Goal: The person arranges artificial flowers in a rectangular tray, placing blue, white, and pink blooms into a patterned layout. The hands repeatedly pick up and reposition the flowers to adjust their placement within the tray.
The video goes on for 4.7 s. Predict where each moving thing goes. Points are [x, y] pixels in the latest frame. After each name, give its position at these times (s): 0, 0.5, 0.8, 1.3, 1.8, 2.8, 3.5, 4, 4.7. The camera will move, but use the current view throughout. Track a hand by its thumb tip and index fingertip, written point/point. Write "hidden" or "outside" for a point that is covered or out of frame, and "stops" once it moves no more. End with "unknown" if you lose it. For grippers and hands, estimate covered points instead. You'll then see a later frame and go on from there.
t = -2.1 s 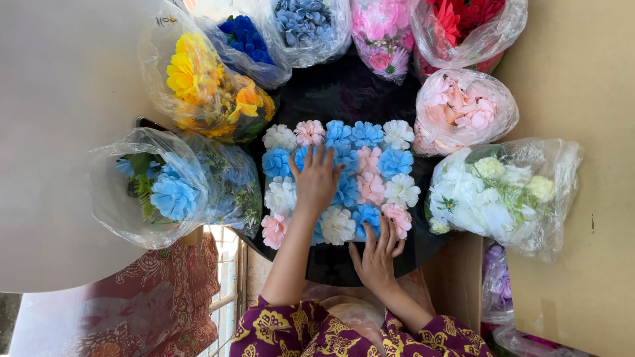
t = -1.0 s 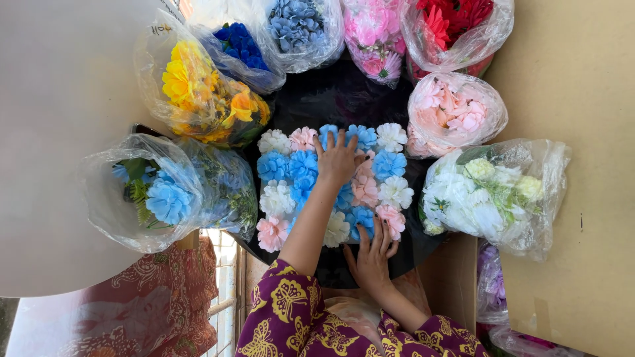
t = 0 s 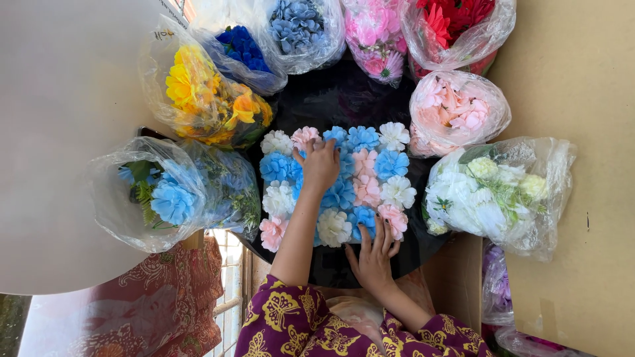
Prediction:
left hand: [337, 150]/[334, 141] [313, 167]/[315, 154] [319, 227]/[321, 215] [330, 225]/[322, 215] [322, 221]/[315, 222] [323, 242]/[316, 233] [316, 235]/[310, 227] [335, 240]/[325, 222] [336, 241]/[331, 226]

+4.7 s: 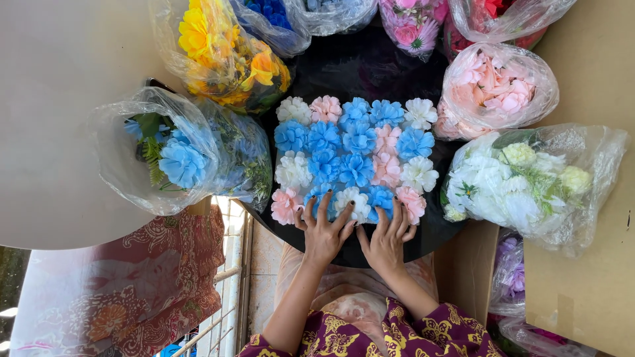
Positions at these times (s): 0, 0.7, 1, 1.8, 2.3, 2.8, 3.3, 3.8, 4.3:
left hand: [357, 220]/[353, 204] [338, 217]/[313, 213] [336, 210]/[312, 209] [340, 180]/[321, 167] [337, 186]/[320, 173] [321, 191]/[292, 173] [325, 187]/[297, 172] [326, 186]/[298, 172] [297, 199]/[287, 186]

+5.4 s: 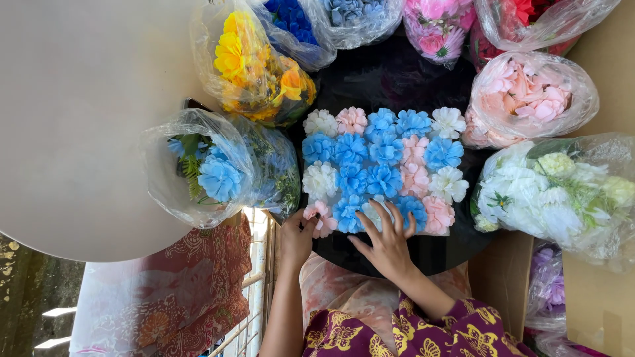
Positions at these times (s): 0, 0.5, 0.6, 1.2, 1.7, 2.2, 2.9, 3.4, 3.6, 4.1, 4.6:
pink artificial flower: [319, 218] [318, 219] [326, 218] [349, 210] stops
blue artificial flower: [349, 213] [358, 212] [375, 214] [382, 216] [337, 232] [320, 215] stops
pink artificial flower: [438, 214] [438, 214] [438, 214] [438, 214] [438, 214] [438, 214] [438, 214] [436, 211] [438, 210] [505, 211] [485, 220]
blue artificial flower: [411, 212] [411, 212] [411, 212] [411, 212] [411, 212] [411, 212] [411, 212] [411, 212] [418, 207] [466, 214] [459, 209]
left hand: [312, 222]/[317, 225] [312, 219]/[315, 222] [319, 220]/[321, 220] [347, 211]/[339, 213] [330, 236]/[333, 231] [313, 217]/[307, 212] [382, 219]/[381, 210] [404, 214]/[398, 210] [403, 210]/[396, 208] [445, 213]/[446, 199] [438, 209]/[443, 192]
right hand: [349, 232]/[358, 214] [369, 221]/[364, 224] [380, 224]/[381, 226] [385, 229]/[388, 228] [353, 241]/[348, 243] [361, 231]/[352, 229] [434, 221]/[449, 205] [444, 218]/[447, 218] [451, 213]/[449, 218] [521, 215]/[520, 220] [494, 223]/[505, 219]

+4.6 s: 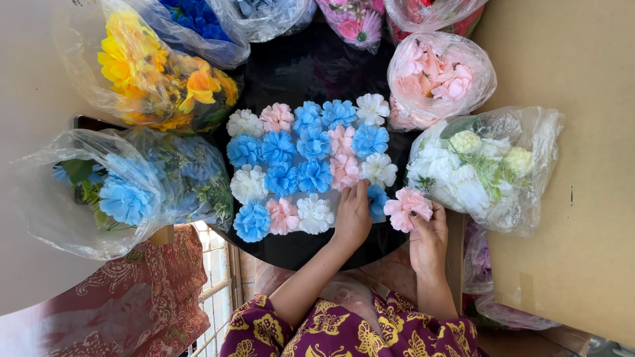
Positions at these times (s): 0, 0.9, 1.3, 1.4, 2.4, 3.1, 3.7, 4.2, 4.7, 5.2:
pink artificial flower: [408, 209] [337, 207] [348, 209] [348, 210] [344, 206] stops
blue artificial flower: [376, 203] [369, 204] [372, 202] [372, 203] [377, 196] [368, 204] [367, 204] [366, 204] [361, 209] [354, 213]
left hand: [369, 201]/[370, 184] [328, 210]/[331, 200] [341, 207]/[343, 203] [341, 207]/[344, 202] [338, 219]/[342, 208] [340, 220]/[346, 206] [342, 217]/[346, 210] [342, 218]/[340, 216] [322, 230]/[321, 221] [277, 234]/[275, 227]
right hand: [415, 211]/[425, 206] [359, 218]/[372, 203] [369, 215]/[371, 207] [372, 216]/[371, 209] [387, 207]/[382, 204] [381, 221]/[365, 215] [369, 210]/[374, 201] stops

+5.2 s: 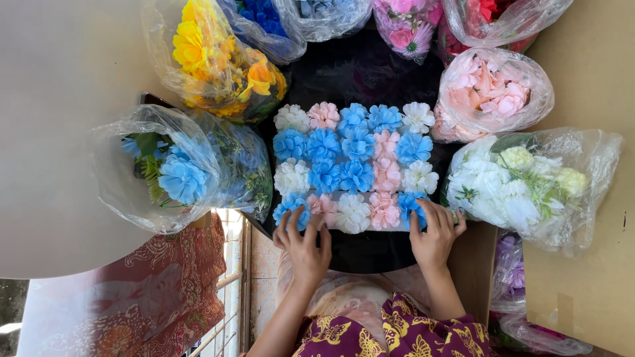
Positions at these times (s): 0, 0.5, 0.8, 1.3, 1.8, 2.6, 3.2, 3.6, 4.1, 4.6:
blue artificial flower: [322, 145] [322, 145] [322, 145] [322, 145] [322, 145] [327, 142] [315, 191] [298, 211] stops
pink artificial flower: [323, 116] [323, 116] [323, 116] [323, 116] [323, 116] [323, 116] [323, 116] [323, 116] [328, 124] [328, 136]
left hand: [323, 225]/[322, 218] [299, 230]/[285, 214] [319, 232]/[302, 215] [305, 229]/[288, 212] [296, 214]/[292, 202] [309, 212]/[301, 192] [313, 205]/[310, 187] [295, 216]/[297, 207] stops
right hand: [414, 209]/[417, 200] [408, 208]/[409, 205] [367, 233]/[369, 220] [387, 218]/[391, 207] [465, 175]/[461, 163] [337, 137]/[336, 133] [327, 172]/[323, 170] [334, 139]/[330, 128] [339, 128]/[331, 125] [331, 145]/[327, 150]

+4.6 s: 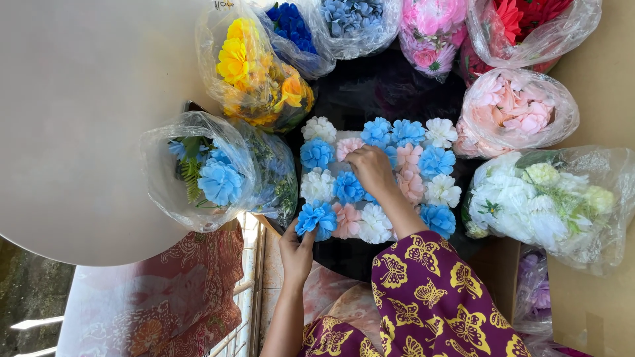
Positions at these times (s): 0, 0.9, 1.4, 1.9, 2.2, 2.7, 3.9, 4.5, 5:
blue artificial flower: [316, 219] [329, 177] [357, 128] [361, 132] [358, 133] [359, 126] stops
blue artificial flower: [316, 155] [316, 155] [316, 155] [316, 155] [316, 155] [328, 149] [323, 141] [310, 137] [328, 121]
white artificial flower: [319, 130] [319, 130] [319, 130] [319, 130] [319, 130] [319, 130] [319, 130] [331, 120] [394, 112]
left hand: [313, 226]/[317, 219] [318, 186]/[317, 170] [342, 126]/[344, 126] [341, 131]/[346, 136] [342, 132]/[343, 134] [312, 140]/[307, 121] [310, 147]/[305, 130] [299, 143]/[293, 127] [318, 127]/[312, 113]
right hand: [351, 158]/[347, 163] [339, 195]/[355, 166] [337, 195]/[351, 168] [338, 193]/[351, 171] [337, 192]/[350, 170] [344, 187]/[355, 164] [341, 161]/[340, 156] [338, 146]/[332, 134] [395, 146]/[392, 126]

